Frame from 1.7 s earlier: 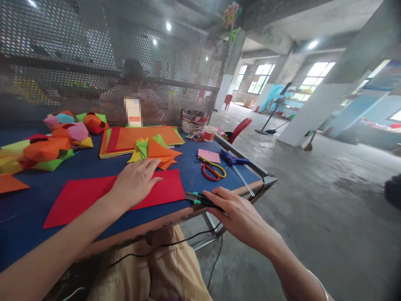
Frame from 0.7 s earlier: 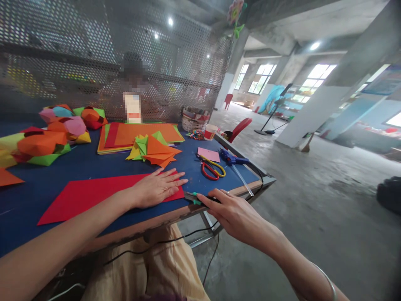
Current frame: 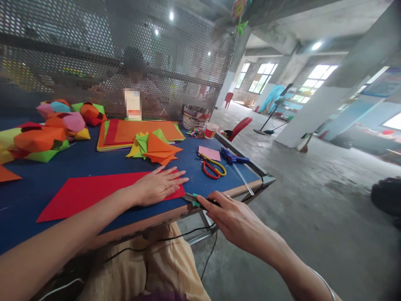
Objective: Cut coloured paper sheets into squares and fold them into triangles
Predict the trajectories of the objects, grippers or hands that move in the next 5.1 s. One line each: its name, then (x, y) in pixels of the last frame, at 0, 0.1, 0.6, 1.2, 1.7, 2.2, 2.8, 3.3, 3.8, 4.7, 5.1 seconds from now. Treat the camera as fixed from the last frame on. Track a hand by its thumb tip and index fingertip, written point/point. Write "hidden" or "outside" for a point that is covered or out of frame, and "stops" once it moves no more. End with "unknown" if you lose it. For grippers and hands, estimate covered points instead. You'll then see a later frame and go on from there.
red paper sheet: (113, 191) (113, 191) (113, 191) (113, 191) (113, 191) (113, 191) (115, 192) (115, 197) (134, 197) stops
green and black utility knife: (200, 201) (200, 204) (197, 206) (194, 209) (191, 213) (188, 215) (184, 214) (185, 211) (200, 208) (197, 210) (195, 213)
left hand: (180, 188)/(188, 180) (181, 188)/(188, 180) (180, 188)/(188, 180) (180, 188)/(188, 180) (180, 187)/(189, 180) (179, 195)/(187, 181) (162, 179)/(162, 168) (150, 179)/(147, 172) (169, 179)/(170, 167) (178, 191)/(189, 186) unknown
right hand: (213, 212)/(196, 198) (212, 214)/(196, 200) (212, 220)/(194, 203) (210, 225)/(191, 206) (204, 227)/(188, 208) (200, 230)/(185, 208) (198, 231)/(182, 209) (199, 225)/(184, 205) (208, 219)/(196, 205) (208, 222)/(191, 207) (208, 226)/(190, 208)

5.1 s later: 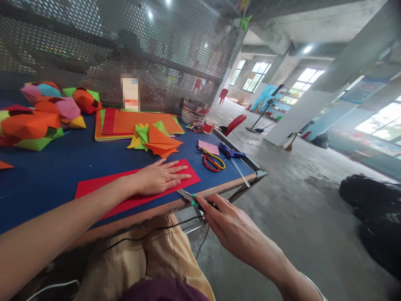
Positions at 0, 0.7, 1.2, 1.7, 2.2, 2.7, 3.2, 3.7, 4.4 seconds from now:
green and black utility knife: (199, 201) (194, 202) (190, 205) (188, 205) (183, 208) (179, 207) (176, 209) (173, 210) (171, 210)
right hand: (211, 213)/(194, 197) (207, 215)/(190, 199) (204, 218)/(187, 201) (200, 219)/(184, 201) (197, 221)/(179, 203) (195, 221)/(176, 204) (193, 223)/(173, 206) (190, 223)/(170, 206) (189, 224)/(168, 207)

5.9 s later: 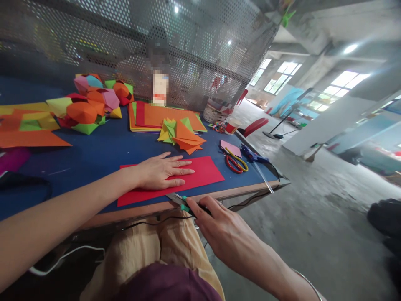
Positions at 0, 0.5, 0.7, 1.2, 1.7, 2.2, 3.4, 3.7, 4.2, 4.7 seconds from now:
green and black utility knife: (189, 205) (186, 206) (185, 207) (182, 207) (182, 208) (180, 208) (175, 212) (173, 212) (171, 213) (166, 213)
right hand: (204, 223)/(186, 202) (202, 225)/(182, 205) (201, 225)/(181, 206) (199, 227)/(179, 212) (199, 228)/(180, 215) (200, 229)/(178, 209) (192, 232)/(170, 211) (188, 233)/(170, 214) (187, 232)/(167, 212) (186, 232)/(163, 216)

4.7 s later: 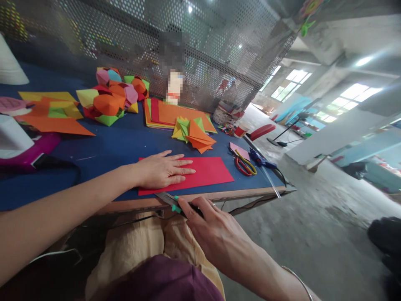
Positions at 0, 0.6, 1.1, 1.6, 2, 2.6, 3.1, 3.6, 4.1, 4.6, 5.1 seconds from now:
red paper sheet: (185, 174) (185, 174) (185, 174) (185, 174) (185, 174) (185, 174) (185, 174) (186, 175) (174, 173) (161, 170) (155, 162)
green and black utility knife: (181, 207) (175, 206) (172, 206) (169, 206) (169, 205) (169, 205) (198, 205) (238, 166) (241, 161) (247, 168) (247, 168)
right hand: (200, 226)/(179, 209) (193, 225)/(172, 204) (188, 223)/(168, 203) (187, 224)/(167, 204) (187, 222)/(166, 203) (185, 219)/(165, 201) (214, 214)/(196, 197) (240, 169)/(238, 157) (239, 163)/(240, 152) (223, 176)/(222, 161) (215, 178)/(210, 168)

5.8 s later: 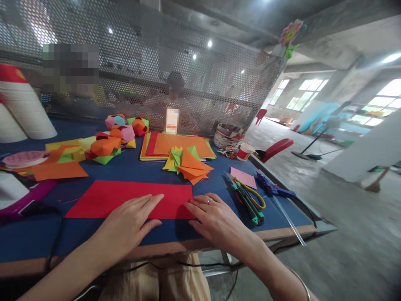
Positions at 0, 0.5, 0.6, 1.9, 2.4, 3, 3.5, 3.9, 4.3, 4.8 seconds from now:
left hand: (157, 218)/(162, 196) (156, 219)/(161, 199) (157, 218)/(162, 199) (156, 216)/(157, 219) (148, 217)/(157, 216) (152, 216)/(154, 223) (153, 215)/(152, 224) (154, 219)/(160, 221) (155, 215)/(150, 224) (161, 217)/(159, 218)
right hand: (190, 218)/(184, 210) (187, 216)/(183, 214) (187, 213)/(185, 215) (185, 216)/(188, 229) (177, 243)/(172, 225) (179, 220)/(175, 227) (184, 218)/(179, 224) (179, 213)/(184, 219) (177, 218)/(187, 215) (188, 208)/(182, 212)

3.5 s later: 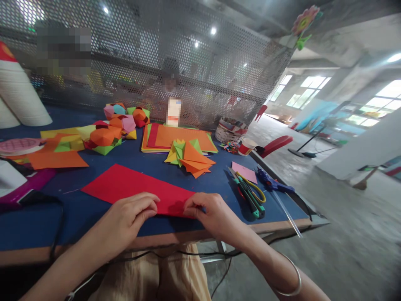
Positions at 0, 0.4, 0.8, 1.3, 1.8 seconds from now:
left hand: (158, 206)/(156, 215) (160, 210)/(164, 212) (160, 207)/(155, 216) (167, 208)/(163, 210) (158, 197)/(156, 204)
right hand: (188, 210)/(183, 216) (183, 205)/(188, 211) (182, 210)/(192, 207) (194, 200)/(187, 204) (205, 206)/(191, 197)

